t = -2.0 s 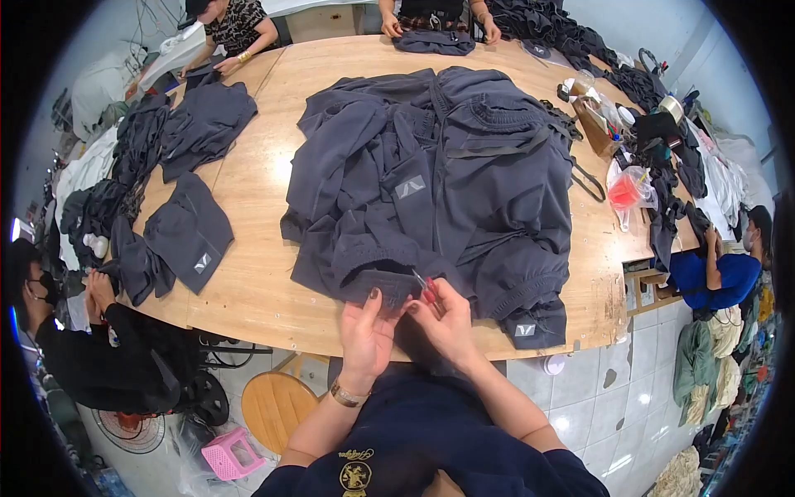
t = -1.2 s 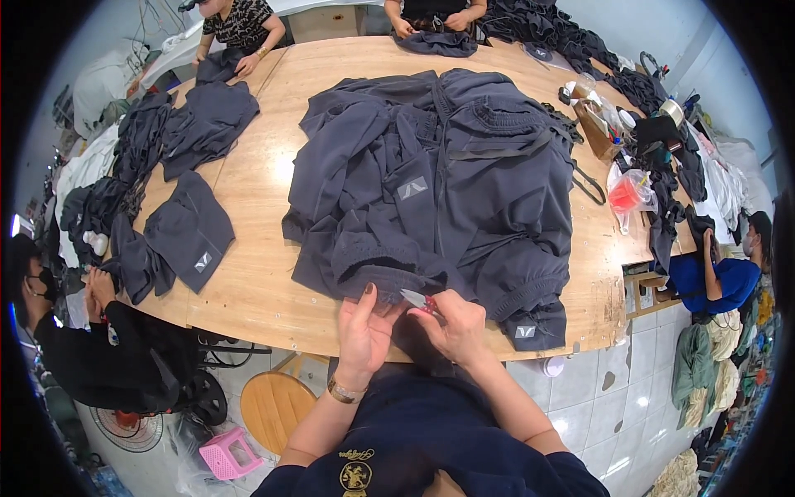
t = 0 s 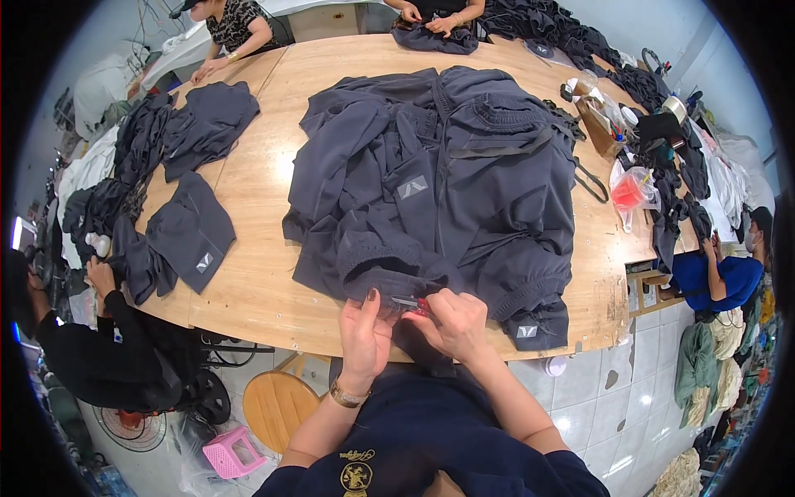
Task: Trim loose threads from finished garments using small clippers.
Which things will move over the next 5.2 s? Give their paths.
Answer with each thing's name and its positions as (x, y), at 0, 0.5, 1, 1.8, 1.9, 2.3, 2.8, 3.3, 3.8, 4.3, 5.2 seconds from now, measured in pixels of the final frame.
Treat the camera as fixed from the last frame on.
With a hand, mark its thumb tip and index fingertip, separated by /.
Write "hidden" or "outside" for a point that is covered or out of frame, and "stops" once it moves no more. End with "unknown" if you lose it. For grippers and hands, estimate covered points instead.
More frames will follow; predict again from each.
right hand: (407, 318)/(432, 312) (409, 316)/(433, 309) (398, 316)/(402, 309) (406, 314)/(429, 313) (404, 315)/(428, 314) (405, 314)/(433, 317) (405, 314)/(433, 315) (404, 316)/(429, 310) (408, 314)/(428, 302) (398, 308)/(408, 300) (406, 321)/(428, 313)

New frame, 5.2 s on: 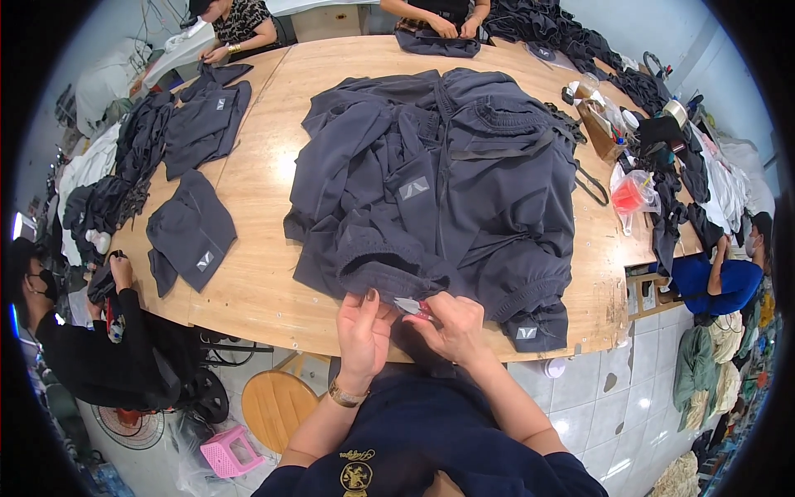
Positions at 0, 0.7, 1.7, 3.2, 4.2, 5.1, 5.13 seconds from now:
red-handled thread clippers: (417, 308) (415, 308) (426, 295) (426, 291) (426, 296) (419, 301) (419, 302)
left hand: (371, 293)/(376, 277) (370, 293)/(378, 277) (372, 292)/(379, 277) (374, 293)/(380, 280) (401, 308)/(400, 294) (378, 297)/(382, 286) (378, 297)/(382, 286)
right hand: (406, 321)/(429, 312) (403, 321)/(431, 315) (413, 304)/(428, 299) (415, 303)/(427, 300) (416, 307)/(415, 299) (412, 314)/(426, 306) (412, 315)/(427, 305)

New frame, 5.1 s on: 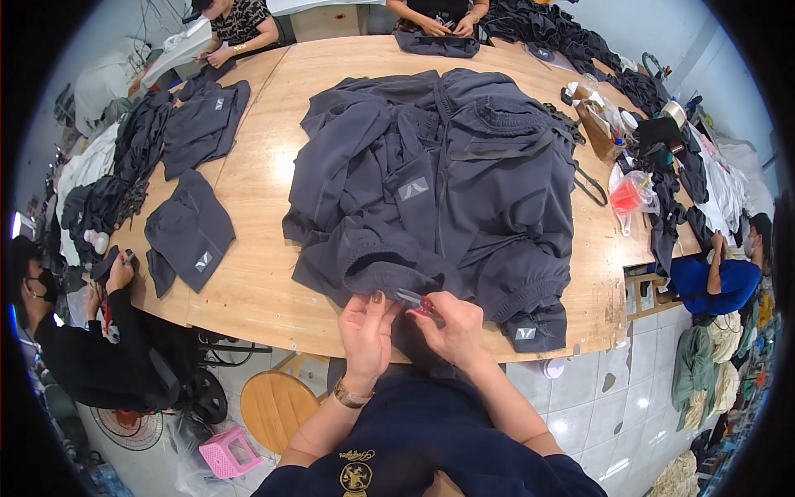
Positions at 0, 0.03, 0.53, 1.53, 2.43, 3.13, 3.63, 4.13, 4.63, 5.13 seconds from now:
red-handled thread clippers: (419, 301) (419, 302) (418, 300) (430, 294) (417, 299) (419, 311) (448, 277) (442, 276) (437, 292) (433, 294)
left hand: (378, 297)/(382, 286) (378, 297)/(382, 286) (380, 300)/(384, 287) (366, 289)/(378, 279) (356, 290)/(384, 283) (348, 287)/(372, 280) (371, 284)/(372, 287) (377, 278)/(391, 270) (385, 287)/(381, 272) (392, 289)/(391, 276)
right hand: (412, 314)/(426, 305) (412, 314)/(426, 305) (412, 312)/(427, 304) (419, 306)/(432, 300) (412, 308)/(414, 269) (419, 302)/(422, 288) (428, 291)/(425, 292) (426, 280)/(421, 283) (435, 292)/(434, 283) (420, 297)/(426, 302)

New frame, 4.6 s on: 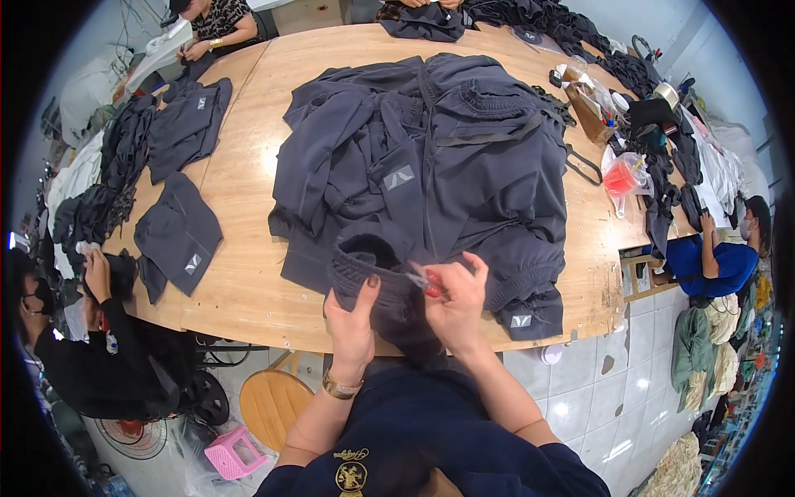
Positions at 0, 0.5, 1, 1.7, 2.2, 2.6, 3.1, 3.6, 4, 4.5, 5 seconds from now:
red-handled thread clippers: (426, 283) (422, 286) (441, 288) (432, 287) (402, 315) (430, 331) (427, 280) stops
left hand: (372, 281)/(368, 266) (380, 283)/(378, 269) (370, 277)/(369, 262) (386, 281)/(349, 259) (401, 291)/(389, 268) (397, 290)/(381, 269) (398, 294)/(383, 272) stops
right hand: (424, 284)/(422, 274) (408, 290)/(415, 294) (421, 300)/(442, 288) (418, 281)/(419, 277) (405, 311)/(400, 297) (409, 341)/(415, 318) (419, 290)/(443, 288) (418, 289)/(445, 290) (420, 290)/(442, 288) (414, 295)/(437, 293) (414, 294)/(439, 292)

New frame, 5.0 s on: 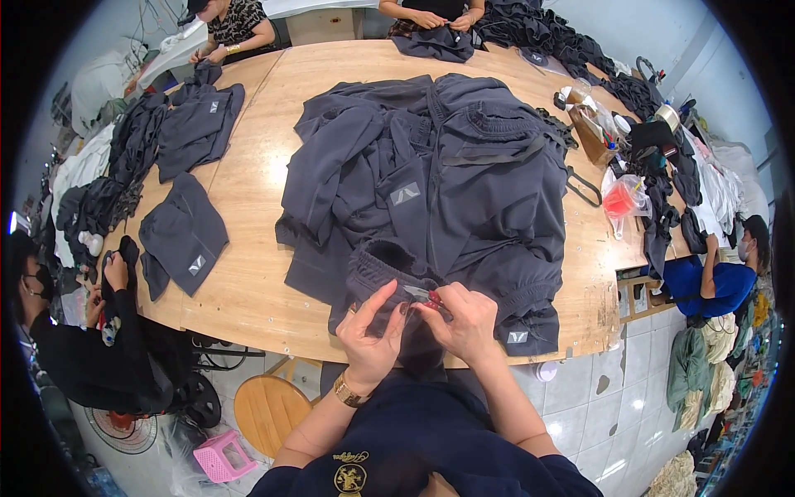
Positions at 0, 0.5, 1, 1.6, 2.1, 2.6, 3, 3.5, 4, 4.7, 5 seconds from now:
red-handled thread clippers: (426, 296) (433, 294) (429, 294) (425, 294) (419, 316) (441, 324) (436, 305) (425, 301) (425, 300) (476, 273) (449, 270)
left hand: (402, 308)/(392, 285) (391, 303)/(378, 277) (394, 306)/(381, 280) (390, 303)/(378, 277) (399, 311)/(384, 280) (396, 306)/(383, 277) (397, 305)/(384, 275) (398, 310)/(388, 278) (399, 308)/(388, 276) (389, 304)/(382, 272) (381, 297)/(369, 266)

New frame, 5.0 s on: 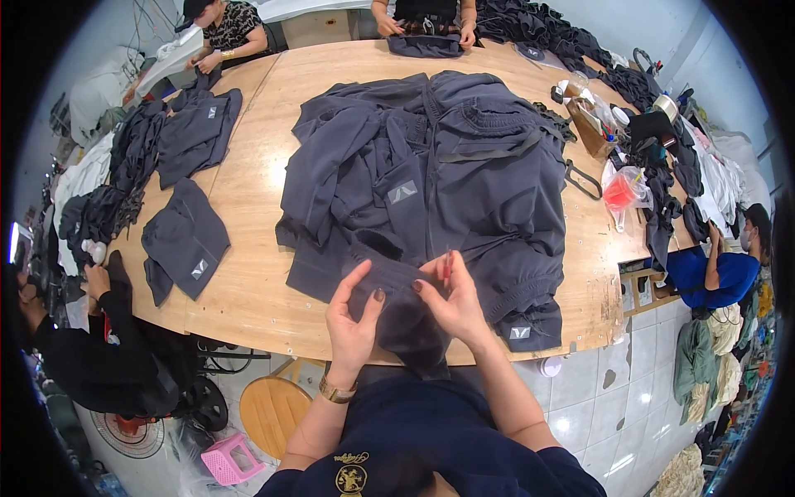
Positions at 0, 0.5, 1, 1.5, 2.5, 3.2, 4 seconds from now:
red-handled thread clippers: (447, 266) (462, 267) (468, 263) (470, 259) (435, 297) (431, 295) (452, 292)
left hand: (380, 295)/(367, 265) (381, 295)/(379, 287) (414, 312)/(387, 267) (420, 311)/(411, 283) (393, 300)/(387, 290) (395, 300)/(386, 292) (390, 302)/(393, 295)
right hand: (416, 285)/(435, 276) (429, 287)/(449, 282) (435, 293)/(457, 283) (433, 289)/(451, 278) (425, 306)/(446, 304) (423, 306)/(445, 302) (423, 299)/(434, 290)

